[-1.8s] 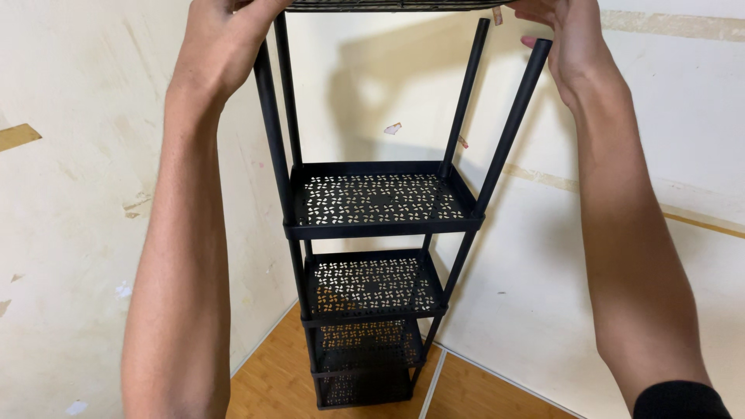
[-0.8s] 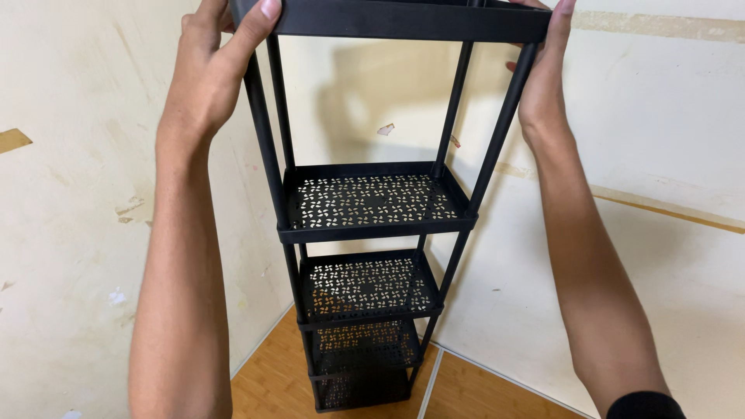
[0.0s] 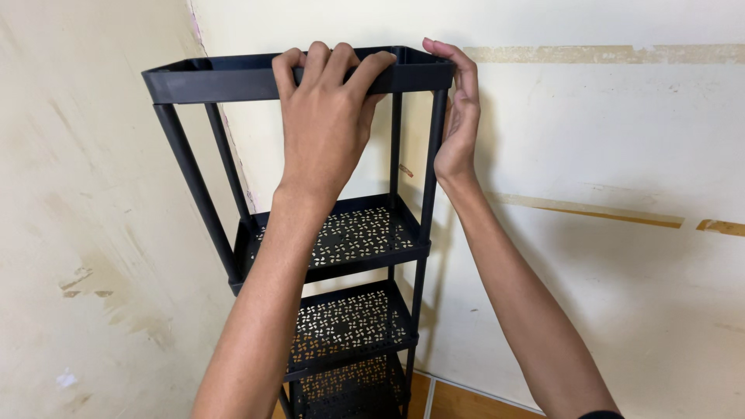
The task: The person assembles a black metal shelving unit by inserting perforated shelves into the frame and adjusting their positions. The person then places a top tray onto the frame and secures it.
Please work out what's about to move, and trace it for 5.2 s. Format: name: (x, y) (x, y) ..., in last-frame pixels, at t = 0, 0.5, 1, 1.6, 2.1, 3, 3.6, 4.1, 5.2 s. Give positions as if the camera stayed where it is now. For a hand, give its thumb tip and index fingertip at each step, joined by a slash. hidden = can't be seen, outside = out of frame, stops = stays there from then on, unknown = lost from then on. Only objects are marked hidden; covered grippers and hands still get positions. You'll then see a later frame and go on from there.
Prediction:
black perforated tray: (291, 74) (286, 78) (290, 78) (289, 78) (291, 79) (324, 78) (318, 81) (318, 82) (301, 88)
left hand: (375, 92)/(384, 58) (380, 89)/(387, 58) (376, 87)/(385, 60) (387, 92)/(391, 62) (410, 92)/(413, 59) (309, 108)/(308, 47) (203, 137)/(175, 125) (220, 134)/(171, 111) (212, 147)/(182, 88)
right hand: (459, 91)/(435, 50) (447, 106)/(439, 59) (440, 108)/(440, 61) (429, 102)/(441, 63) (421, 100)/(446, 52) (421, 93)/(434, 61) (246, 108)/(233, 78) (243, 112)/(229, 83) (377, 85)/(372, 87)

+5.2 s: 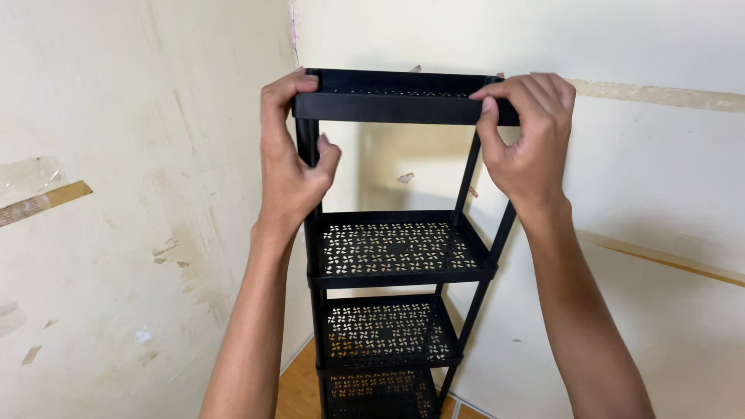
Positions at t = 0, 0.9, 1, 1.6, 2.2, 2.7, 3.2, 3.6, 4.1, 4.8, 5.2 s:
black perforated tray: (413, 98) (410, 132) (408, 134) (403, 136) (405, 127) (409, 134) (406, 98) (411, 93) (411, 92) (408, 83) (411, 86)
left hand: (319, 142)/(311, 87) (308, 168)/(307, 134) (311, 169)/(308, 135) (269, 114)/(262, 98) (301, 80)/(314, 96) (308, 87)/(313, 99) (278, 67)/(291, 60) (308, 140)/(305, 86) (298, 141)/(297, 86) (295, 93)/(281, 54) (310, 98)/(298, 47)
right hand: (486, 103)/(480, 103) (506, 160)/(520, 145) (507, 162)/(521, 144) (561, 132)/(535, 111) (489, 92)/(471, 98) (490, 94)/(471, 101) (529, 111)/(525, 92) (511, 147)/(535, 91) (519, 145)/(551, 93) (503, 151)/(546, 89) (468, 157)/(506, 93)

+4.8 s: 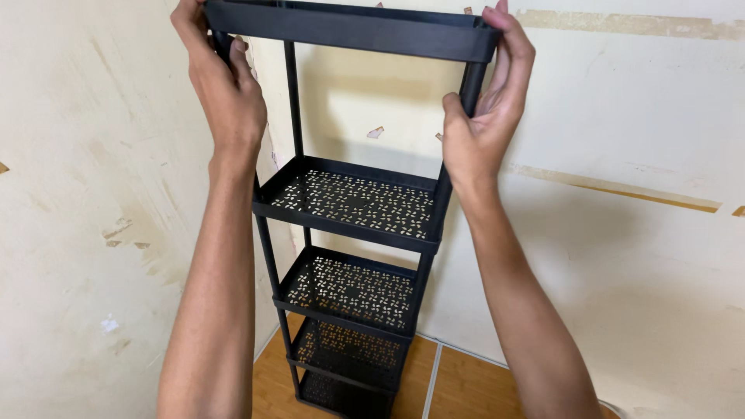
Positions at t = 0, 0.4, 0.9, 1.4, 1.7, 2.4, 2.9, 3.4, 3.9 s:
black perforated tray: (352, 29) (355, 32) (340, 23) (341, 29) (340, 30) (326, 24) (329, 30) (322, 31) (335, 26)
black tiered shelving unit: (349, 242) (366, 248) (383, 293) (383, 310) (387, 319) (396, 322) (399, 323) (383, 320) (385, 299)
left hand: (231, 48)/(206, 0) (250, 54)/outside (374, 97)/(371, 13) (324, 98)/(307, 37) (317, 98)/(297, 36) (252, 19)/(266, 81) (259, 8)/(284, 83) (285, 48)/(270, 66) (293, 102)/(279, 28)
right hand: (455, 100)/(490, 27) (418, 107)/(448, 33) (442, 83)/(450, 7) (428, 93)/(448, 23) (426, 91)/(446, 23) outside/(408, 59) outside/(434, 67) (423, 34)/(420, 50) (410, 92)/(428, 11)

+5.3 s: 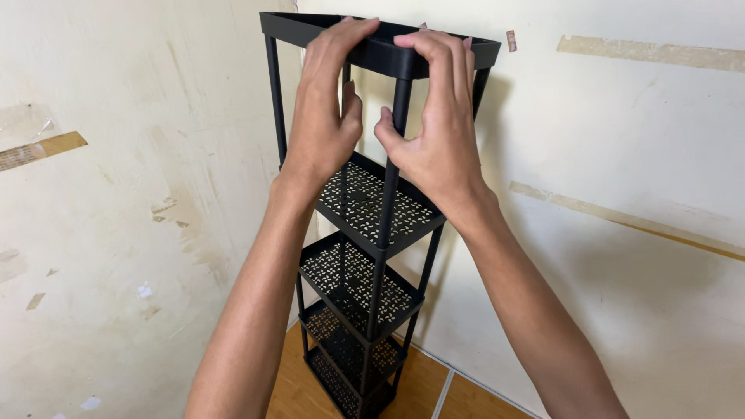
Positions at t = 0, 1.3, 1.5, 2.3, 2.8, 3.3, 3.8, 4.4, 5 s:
black perforated tray: (380, 44) (367, 55) (354, 51) (373, 42) (379, 48) (380, 40) (387, 31) (365, 31) (342, 20)
black tiered shelving unit: (363, 244) (356, 238) (351, 234) (357, 228) (358, 228) (361, 227) (364, 225) (330, 217) (321, 209)
left hand: (343, 98)/(370, 27) (321, 67)/(322, 45) (310, 71)/(320, 43) (274, 83)/(264, 26) (289, 73)/(260, 27) (260, 17)/(275, 71) (263, 14)/(266, 47) (231, 28)/(270, 19) (256, 17)/outside
right hand: (388, 111)/(409, 45) outside (442, 2)/(433, 29) (461, 80)/(450, 42) (480, 83)/(502, 29) (507, 32)/(499, 40) (507, 24)/(504, 28) (316, 24)/(333, 39) (344, 9)/(364, 28)

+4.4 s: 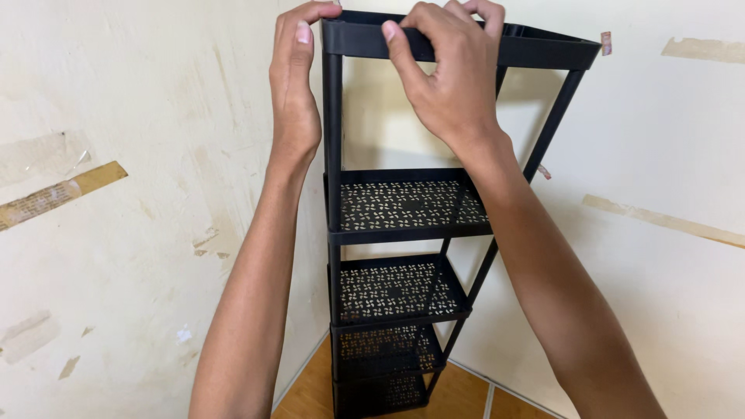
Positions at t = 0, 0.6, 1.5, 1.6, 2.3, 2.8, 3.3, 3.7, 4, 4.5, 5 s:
black perforated tray: (456, 41) (422, 27) (374, 5) (371, 7) (364, 28) (370, 28) (483, 42) (470, 53) (438, 47) (441, 32) (435, 51)
black tiered shelving unit: (405, 247) (387, 236) (369, 227) (360, 225) (347, 232) (362, 236) (391, 254) (396, 265) (399, 266) (404, 259) (396, 269)
left hand: (302, 33)/(338, 23) (311, 18)/outside (308, 37)/outside (317, 61)/outside (302, 63)/(276, 3) (280, 69)/(254, 33) (276, 104)/(285, 77) (301, 99)/(318, 152) (342, 92)/(287, 37) (315, 71)/(313, 10) (267, 10)/(291, 16)
right hand: (401, 31)/(410, 48) (443, 16)/(452, 37) (415, 56)/(425, 5) (419, 73)/(427, 6) (413, 86)/(429, 25) (494, 66)/(539, 24) (543, 109)/(513, 121) (552, 120)/(528, 131) (528, 98)/(583, 45) (563, 68)/(569, 41) (556, 31)/(503, 25)

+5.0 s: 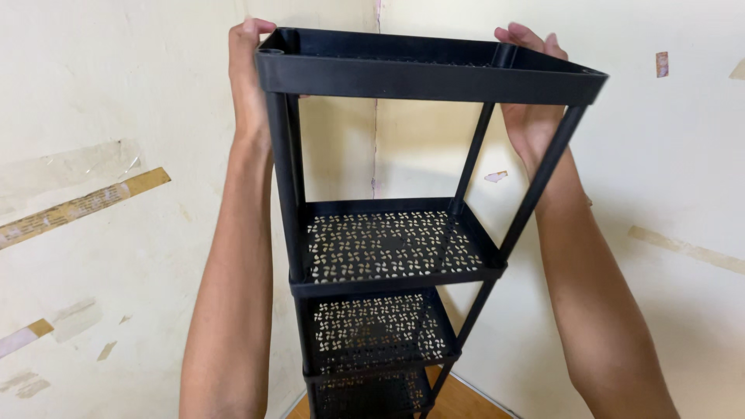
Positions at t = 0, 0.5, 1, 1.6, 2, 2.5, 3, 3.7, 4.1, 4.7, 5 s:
black perforated tray: (425, 66) (435, 71) (410, 67) (432, 60) (429, 64) (438, 79) hidden hidden hidden hidden hidden
black tiered shelving unit: (384, 285) (392, 285) (385, 281) (395, 294) (398, 298) (400, 291) (389, 277) (387, 272) (400, 284) (390, 276) (378, 265)
left hand: (254, 33)/(282, 36) (293, 15)/(290, 45) (273, 7)/(285, 25) (306, 115)/(290, 30) (277, 117)/(278, 47) (295, 168)/(304, 199) (302, 214)/(291, 195) (297, 276)/(314, 300) (315, 264)/(292, 253) (298, 232)/(301, 230) (298, 212)/(300, 209)
right hand: (552, 43)/(500, 36) (528, 34)/(522, 69) outside/(512, 26) (542, 109)/(573, 68) (551, 117)/(573, 69) (534, 172)/(508, 184) (493, 225)/(480, 220) (477, 267)/(466, 276) (506, 263)/(501, 239) (499, 234)/(478, 231) (491, 231)/(472, 226)

